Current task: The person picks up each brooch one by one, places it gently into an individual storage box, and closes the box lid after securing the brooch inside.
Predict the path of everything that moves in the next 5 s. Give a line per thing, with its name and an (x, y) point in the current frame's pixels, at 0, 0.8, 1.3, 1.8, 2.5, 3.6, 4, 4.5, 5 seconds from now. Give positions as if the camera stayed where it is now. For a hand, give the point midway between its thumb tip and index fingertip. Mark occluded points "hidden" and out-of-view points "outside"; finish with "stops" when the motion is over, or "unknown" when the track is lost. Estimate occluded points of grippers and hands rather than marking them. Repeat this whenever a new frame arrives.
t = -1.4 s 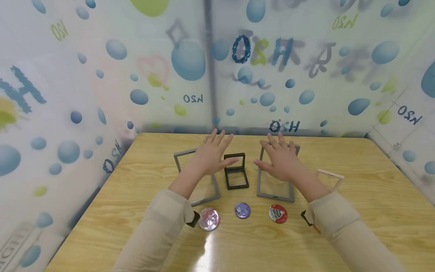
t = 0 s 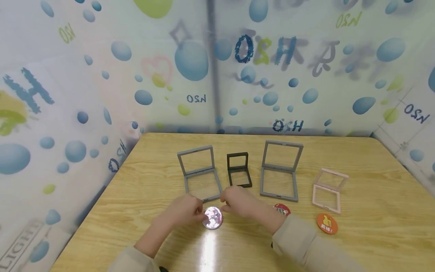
pink round brooch: (212, 218) (213, 217) (212, 217) (210, 209) (204, 191) (202, 184) stops
left hand: (199, 218) (201, 221) (201, 220) (198, 210) (193, 189) (193, 181) stops
right hand: (220, 209) (217, 219) (219, 216) (214, 207) (208, 191) (206, 185) stops

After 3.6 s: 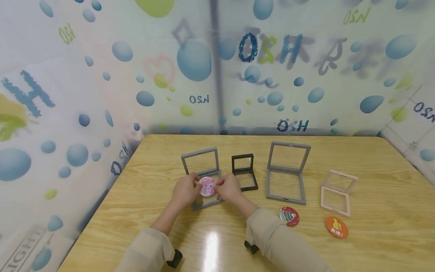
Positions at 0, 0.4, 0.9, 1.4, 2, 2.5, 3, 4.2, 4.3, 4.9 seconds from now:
gray hinged storage box: (204, 176) (204, 176) (204, 176) (204, 176) (204, 176) (204, 178) (206, 180) (208, 188) stops
left hand: (197, 183) (197, 184) (197, 185) (197, 186) (190, 181) (178, 163) (184, 161) (195, 189) stops
right hand: (211, 188) (211, 189) (211, 189) (211, 189) (213, 190) (219, 200) stops

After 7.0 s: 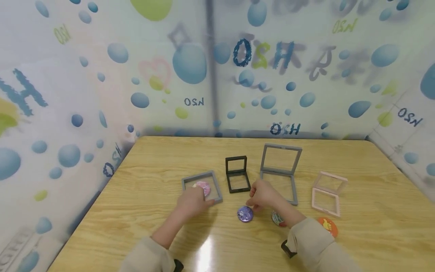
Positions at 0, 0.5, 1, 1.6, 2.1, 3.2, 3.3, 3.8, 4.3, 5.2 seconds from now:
small purple brooch: (245, 214) (246, 214) (246, 214) (242, 201) (239, 183) stops
left hand: (206, 204) (235, 217) (237, 217) (235, 204) (232, 182) (231, 179) (231, 179) (232, 181) (232, 182) (229, 159)
right hand: (245, 202) (250, 212) (248, 214) (244, 203) (241, 186) (241, 182) (241, 182) (241, 183) (240, 184) (244, 189)

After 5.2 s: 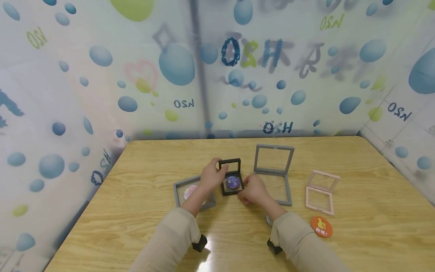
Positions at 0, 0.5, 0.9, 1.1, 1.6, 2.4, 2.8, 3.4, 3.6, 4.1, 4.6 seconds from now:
red brooch with tree design: (268, 220) (268, 220) (268, 220) (268, 220) (268, 220) (268, 220) (268, 220) (268, 220) (268, 220) (268, 220) (280, 221)
left hand: (221, 161) (219, 164) (222, 172) (223, 175) (224, 183) (225, 184) (225, 184) (225, 185) (225, 184) (253, 207) (267, 218)
right hand: (238, 191) (238, 193) (238, 193) (238, 193) (238, 194) (238, 194) (238, 194) (239, 195) (241, 193) (268, 202) (283, 221)

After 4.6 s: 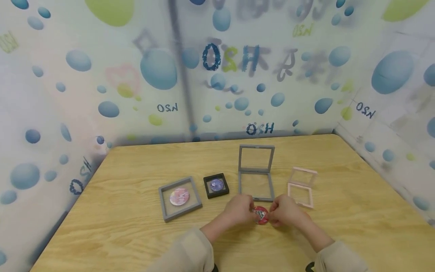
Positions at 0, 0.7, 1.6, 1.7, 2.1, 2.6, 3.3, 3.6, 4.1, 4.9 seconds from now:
red brooch with tree design: (261, 215) (259, 214) (254, 185) stops
left hand: (251, 215) (250, 211) (245, 185) (244, 185) (245, 186) (244, 188) (244, 189) (244, 189) (234, 170) (239, 159)
right hand: (266, 217) (263, 215) (257, 187) (256, 186) (257, 187) (258, 188) (257, 190) (256, 190) (256, 189) (259, 201)

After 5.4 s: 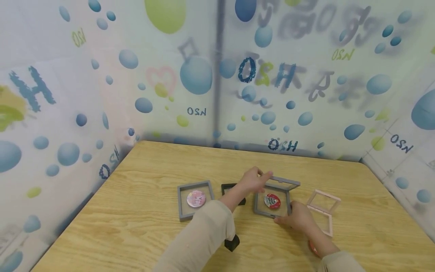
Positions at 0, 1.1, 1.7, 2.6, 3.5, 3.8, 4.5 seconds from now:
orange thumbs-up brooch: (313, 248) (313, 248) (313, 248) (313, 248) (320, 246) (321, 245) (321, 239)
left hand: (264, 174) (261, 193) (262, 207) (264, 205) (305, 247) (312, 250) (308, 238)
right hand: (278, 217) (281, 216) (282, 215) (283, 216) (325, 242) unknown

